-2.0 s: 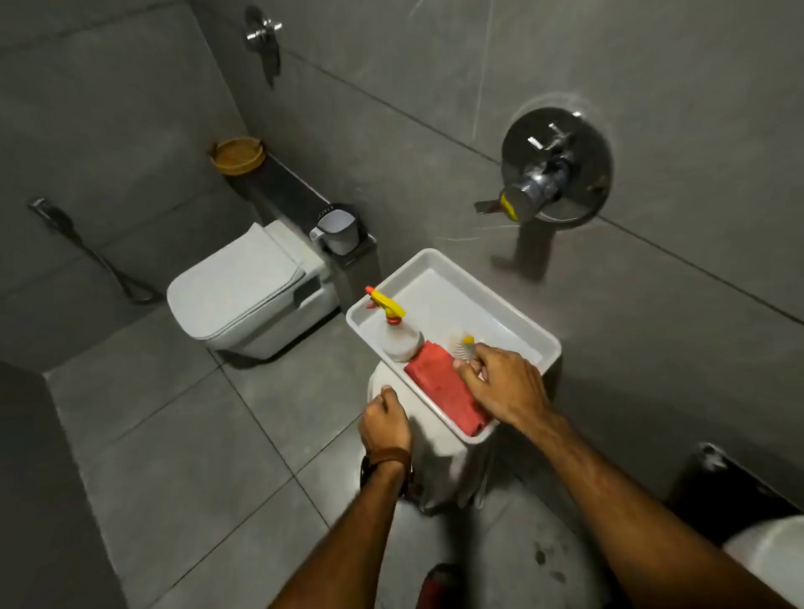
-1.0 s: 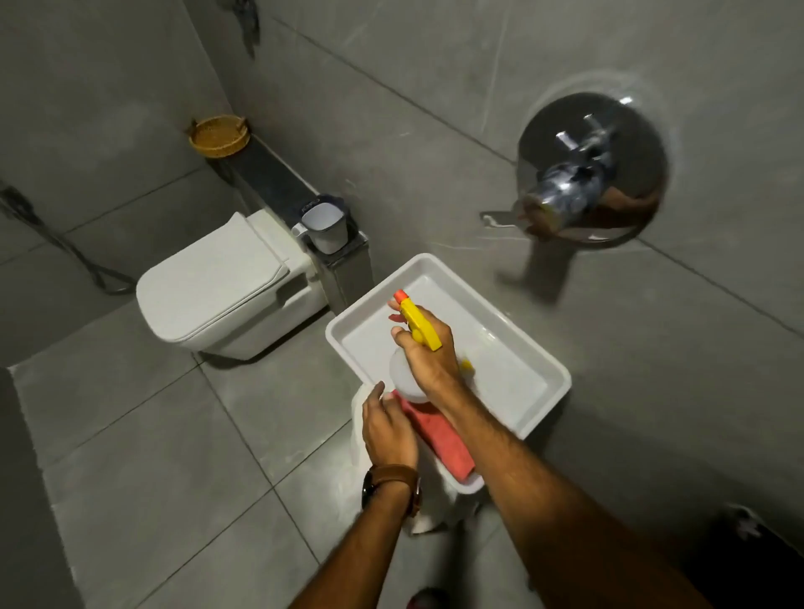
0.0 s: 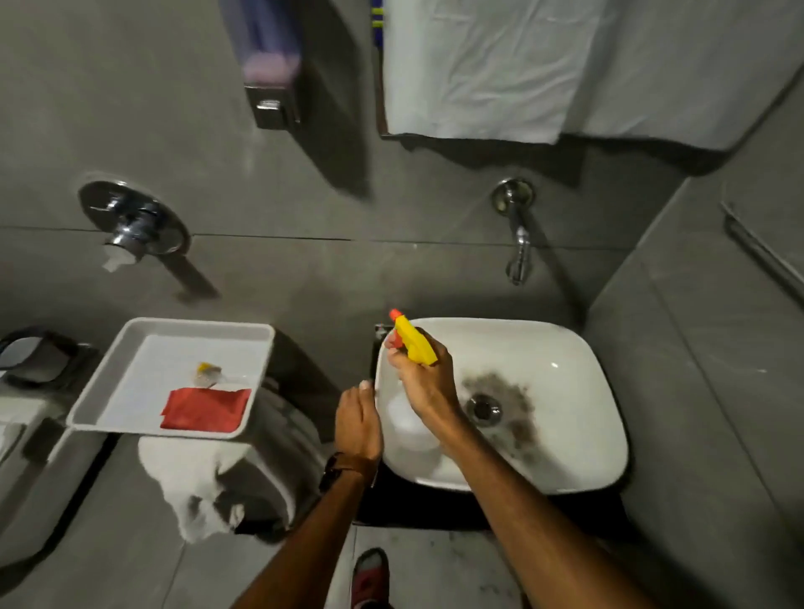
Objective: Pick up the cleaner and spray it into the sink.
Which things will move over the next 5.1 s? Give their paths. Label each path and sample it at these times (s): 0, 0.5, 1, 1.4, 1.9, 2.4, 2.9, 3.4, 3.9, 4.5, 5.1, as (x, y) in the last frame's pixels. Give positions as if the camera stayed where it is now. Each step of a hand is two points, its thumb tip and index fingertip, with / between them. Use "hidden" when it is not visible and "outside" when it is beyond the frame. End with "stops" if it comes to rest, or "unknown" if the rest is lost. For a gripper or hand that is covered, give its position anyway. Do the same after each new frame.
spray bottle with yellow trigger head: (412, 396) (533, 565) (512, 474) (564, 471) (622, 517) (635, 580) (574, 601) (501, 554) (533, 520) (602, 569) (554, 592)
left hand: (365, 385)/(376, 393) (386, 406)/(370, 386) stops
right hand: (394, 349)/(388, 328) (491, 464)/(485, 446) (484, 383)/(482, 379) (531, 379)/(528, 375) (591, 416)/(589, 410) (581, 459)/(578, 472) (521, 473)/(518, 464) (463, 435)/(472, 452) (505, 406)/(506, 435) (573, 449)/(578, 445) (520, 481)/(519, 465)

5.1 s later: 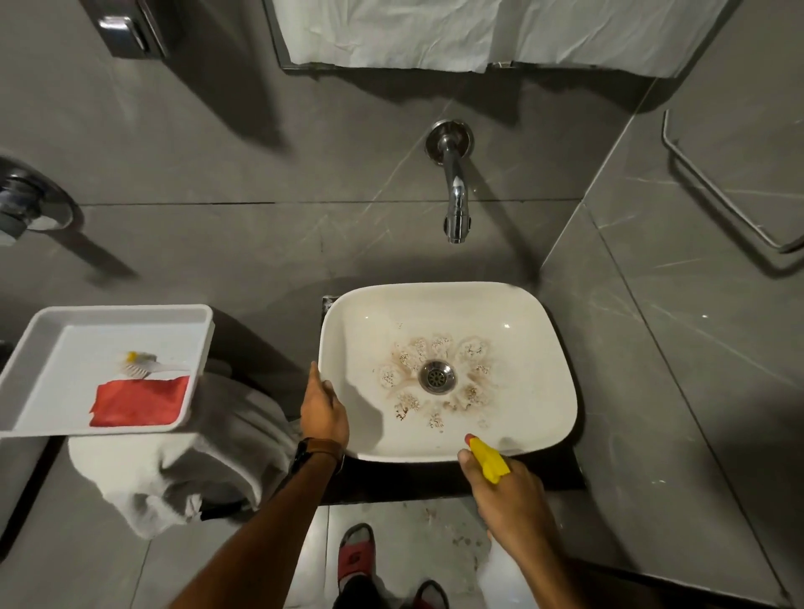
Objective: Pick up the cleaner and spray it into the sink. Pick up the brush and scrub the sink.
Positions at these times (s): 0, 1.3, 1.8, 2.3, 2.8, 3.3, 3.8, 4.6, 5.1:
spray bottle with yellow trigger head: (502, 552) (105, 398) (68, 410) stops
white and yellow scrub brush: (143, 365) (143, 365) (143, 365) (146, 366) (176, 331) (308, 315) (484, 360) (359, 345) (359, 372)
left hand: (326, 381)/(313, 362) (64, 432)/(39, 438) unknown
right hand: (465, 449)/(466, 432) outside outside (154, 370)/(156, 362) (183, 335)/(187, 334) (319, 331)/(318, 319) (479, 385)/(479, 377) (362, 373)/(358, 353) (361, 400)/(354, 390)

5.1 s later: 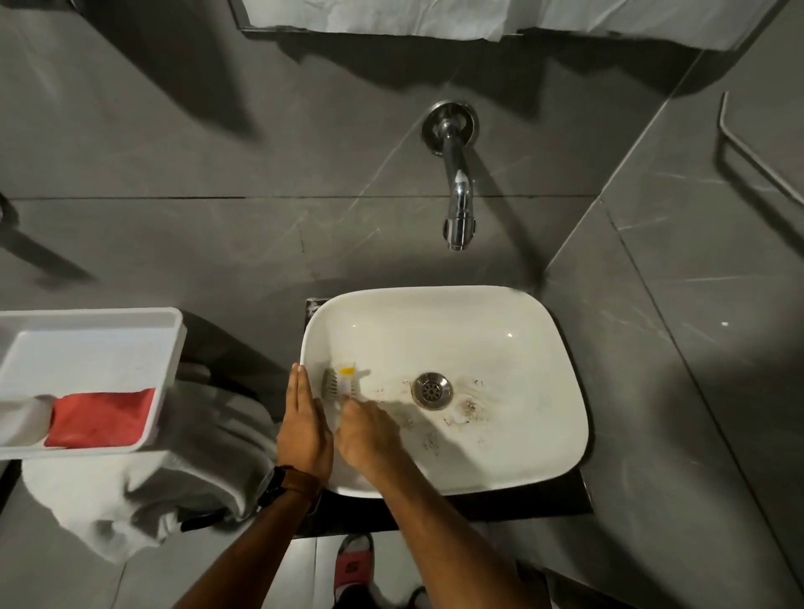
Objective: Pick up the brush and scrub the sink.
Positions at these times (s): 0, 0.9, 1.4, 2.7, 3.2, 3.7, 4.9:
white and yellow scrub brush: (345, 388) (509, 423) (520, 426) (483, 346) (450, 370) (347, 373) (367, 416)
right hand: (347, 424)/(339, 410) (511, 445)/(509, 444) (518, 446)/(517, 441) (476, 370)/(492, 352) (460, 397)/(458, 384) (358, 407)/(354, 395) (385, 444)/(379, 436)

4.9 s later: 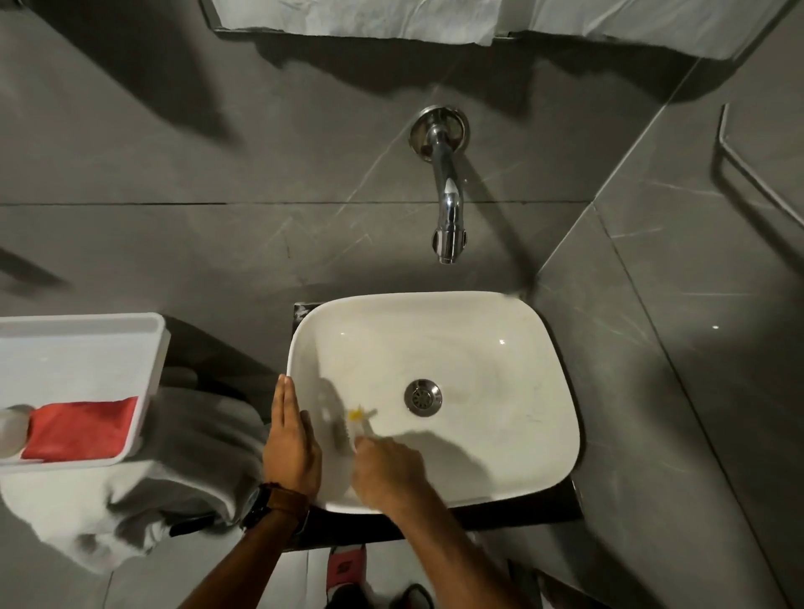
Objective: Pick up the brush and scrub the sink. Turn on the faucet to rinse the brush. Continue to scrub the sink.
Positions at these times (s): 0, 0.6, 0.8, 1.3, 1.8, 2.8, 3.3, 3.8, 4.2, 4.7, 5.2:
white and yellow scrub brush: (357, 429) (404, 338) (324, 373) (415, 463) (469, 414) (452, 327) (456, 329) (457, 322) (454, 374) (459, 318) (457, 400)
left hand: (305, 415)/(284, 381) (304, 414)/(283, 379) (303, 414)/(285, 379) (306, 414)/(285, 380) (373, 320)/(382, 313) (439, 234)/(442, 232) (466, 244)/(451, 230) (464, 245)/(449, 232) (464, 247)/(449, 230) (466, 247)/(451, 232) (478, 238)/(436, 237)
right hand: (375, 458)/(369, 448) (394, 382)/(405, 346) (335, 408)/(322, 378) (434, 489)/(436, 467) (484, 446)/(474, 443) (468, 354)/(465, 348) (477, 336)/(464, 344) (479, 327)/(467, 336) (467, 379)/(465, 391) (479, 327)/(473, 334) (482, 406)/(471, 416)

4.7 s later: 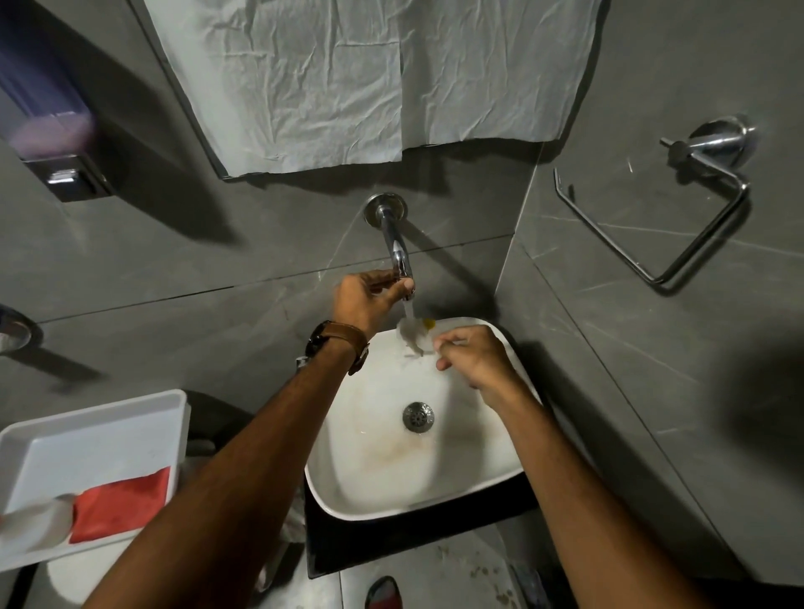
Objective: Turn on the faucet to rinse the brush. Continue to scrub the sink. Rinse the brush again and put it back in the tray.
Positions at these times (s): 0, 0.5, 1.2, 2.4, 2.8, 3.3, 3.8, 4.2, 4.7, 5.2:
white and yellow scrub brush: (421, 338) (436, 404) (338, 417) (329, 420) (350, 393) (411, 352) (430, 341) (413, 338) (419, 335) (432, 399)
left hand: (414, 286)/(403, 277) (421, 278)/(393, 283) (304, 422)/(300, 409) (214, 467)/(203, 455) (261, 391)/(268, 388) (385, 289)/(385, 280) (388, 283)/(394, 275) (386, 277)/(398, 274) (397, 275)/(398, 278) (405, 286)/(390, 287)
right hand: (437, 342)/(433, 348) (455, 405)/(448, 414) (342, 445)/(335, 435) (349, 446)/(346, 434) (365, 405)/(363, 414) (425, 363)/(420, 367) (443, 350)/(438, 355) (427, 350)/(421, 353) (435, 345)/(428, 348) (449, 413)/(444, 415)

